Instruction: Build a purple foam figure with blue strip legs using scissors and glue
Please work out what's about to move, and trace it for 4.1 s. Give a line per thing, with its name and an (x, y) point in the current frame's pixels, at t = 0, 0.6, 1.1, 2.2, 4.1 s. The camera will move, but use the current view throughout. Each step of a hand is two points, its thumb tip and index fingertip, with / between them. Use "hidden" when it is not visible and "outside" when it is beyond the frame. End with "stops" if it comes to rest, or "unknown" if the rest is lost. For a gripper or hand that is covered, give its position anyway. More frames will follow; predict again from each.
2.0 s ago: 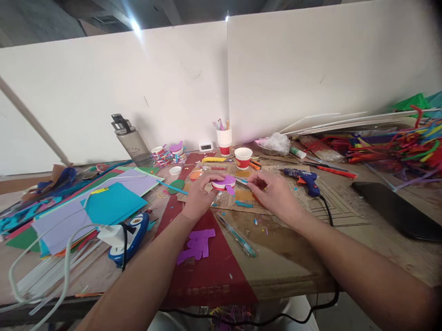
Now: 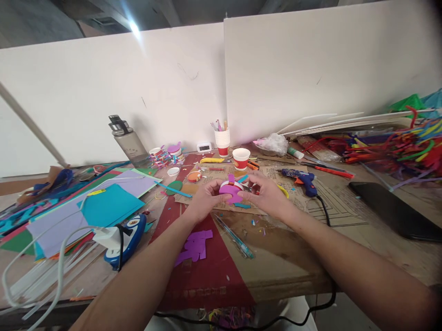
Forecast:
purple foam figure on paper cup base: (231, 191) (231, 191) (231, 191) (231, 190) (200, 178)
short blue foam strip: (243, 178) (243, 180) (244, 179) (242, 175) (206, 164)
left hand: (234, 198)/(230, 189) (234, 198)/(231, 189) (235, 197)/(232, 188) (235, 193)/(232, 188) (206, 176)/(199, 176)
right hand: (238, 192)/(240, 190) (238, 192)/(242, 192) (238, 192)/(243, 192) (243, 182)/(248, 164) unknown

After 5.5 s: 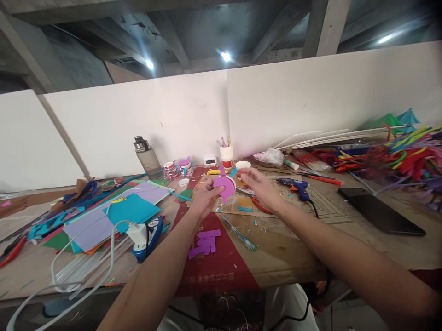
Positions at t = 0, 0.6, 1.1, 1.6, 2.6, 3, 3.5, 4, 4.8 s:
purple foam figure on paper cup base: (224, 187) (230, 190) (230, 192) (231, 190) (232, 190) (232, 190) (227, 187) (215, 183) (209, 182)
short blue foam strip: (233, 173) hidden hidden hidden (242, 178) (243, 178) (235, 175) (224, 173) (216, 172)
left hand: (226, 187)/(222, 181) (232, 198)/(227, 190) (231, 197)/(227, 191) (232, 196)/(227, 190) (235, 191)/(232, 184) (236, 191)/(233, 187) (229, 187)/(225, 185) (218, 180)/(215, 181) (213, 179)/(209, 180)
right hand: (239, 176)/(238, 173) (236, 198)/(236, 178) (236, 198)/(234, 183) (236, 196)/(237, 186) (237, 187)/(243, 175) (238, 186)/(243, 179) (249, 174)/(252, 174) (255, 171)/(258, 180) (254, 184)/(245, 187)

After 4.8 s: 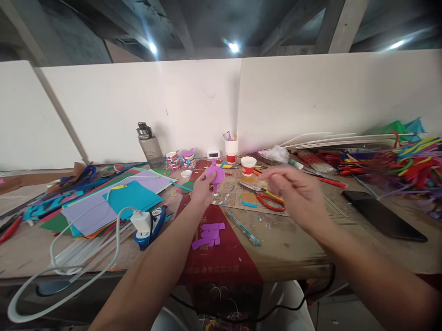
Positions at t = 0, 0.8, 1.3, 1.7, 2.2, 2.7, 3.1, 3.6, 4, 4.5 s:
purple foam figure on paper cup base: (215, 175) (219, 173) (222, 176) (223, 178) (228, 179) (228, 178) (229, 178) (228, 178) stops
blue hot glue gun: hidden (300, 184) (311, 155) (279, 156) (267, 171) (264, 176) (263, 176) (263, 178) (264, 177) (271, 170)
short blue foam strip: (222, 165) (229, 165) (231, 168) (232, 171) (237, 172) stops
left hand: (219, 171)/(214, 172) (224, 176)/(217, 171) (226, 179)/(222, 172) (217, 182)/(225, 178) (220, 184)/(228, 182) (221, 183)/(229, 182) (222, 184)/(230, 182) (221, 183)/(229, 183) (221, 183)/(228, 182) (223, 179)/(226, 176)
right hand: (271, 178)/(260, 180) (297, 191)/(305, 191) (302, 170)/(307, 165) (276, 166)/(276, 165) (268, 183)/(263, 177) (264, 189)/(260, 181) (264, 190)/(259, 182) (264, 190)/(260, 183) (265, 190)/(261, 185) (272, 182)/(274, 182)

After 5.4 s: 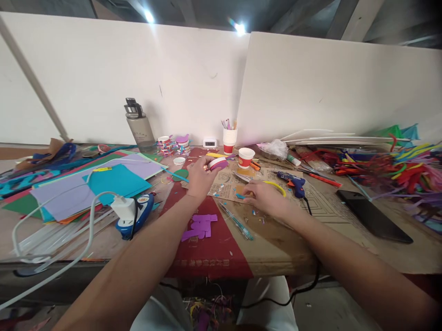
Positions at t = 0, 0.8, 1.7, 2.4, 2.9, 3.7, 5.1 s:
purple foam figure on paper cup base: (218, 165) (223, 168) (236, 177) (239, 180) (236, 177) (240, 181) (241, 183)
short blue foam strip: (240, 197) (244, 187) (250, 182) (246, 182) (243, 174) (238, 164) (233, 169)
left hand: (219, 168)/(216, 162) (223, 171)/(222, 165) (227, 179)/(236, 180) (232, 181)/(243, 176) (238, 180)/(239, 173) (245, 180)/(242, 170) (242, 177)/(233, 166)
right hand: (244, 200)/(245, 199) (248, 188)/(247, 192) (255, 177)/(252, 179) (250, 186)/(243, 181) (249, 181)/(252, 163) (244, 184)/(247, 167) (245, 184)/(249, 167)

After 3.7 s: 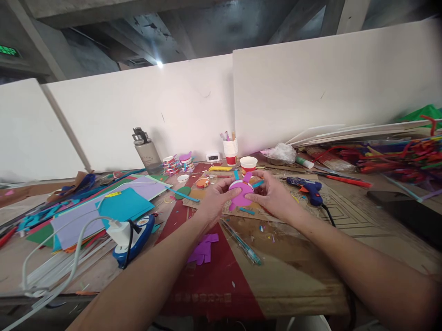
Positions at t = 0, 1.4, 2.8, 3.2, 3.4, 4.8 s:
left hand: (244, 191)/(242, 180) (240, 188)/(231, 177) (225, 175)/(230, 184) (230, 177)/(235, 188) (246, 194)/(244, 191) (242, 191)/(237, 186)
right hand: (245, 196)/(247, 176) (245, 195)/(250, 176) (249, 191)/(254, 174) (248, 194)/(253, 177) (247, 194)/(252, 176) (244, 191)/(251, 195)

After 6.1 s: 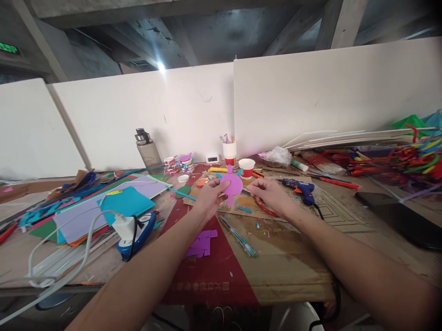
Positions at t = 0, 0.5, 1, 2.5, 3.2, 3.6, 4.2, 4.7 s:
purple foam figure on paper cup base: (231, 185) (212, 179) (207, 176) (233, 184) (237, 178) (248, 187) stops
short blue foam strip: (240, 173) (219, 169) (214, 166) (242, 172) (256, 182) (266, 190) stops
short blue foam strip: (220, 176) (201, 171) (195, 169) (220, 175) (236, 180) (240, 197) stops
left hand: (233, 183)/(228, 182) (213, 176)/(207, 177) (208, 173)/(202, 174) (233, 185)/(229, 181) (233, 186)/(233, 179) (241, 195)/(241, 195) (240, 195)/(243, 198) (236, 194)/(242, 197)
right hand: (244, 186)/(252, 194) (269, 165)/(275, 182) (292, 153)/(295, 161) (252, 184)/(249, 186) (247, 193)/(249, 177) (253, 191)/(248, 179) (259, 191)/(249, 182) (257, 190)/(250, 182)

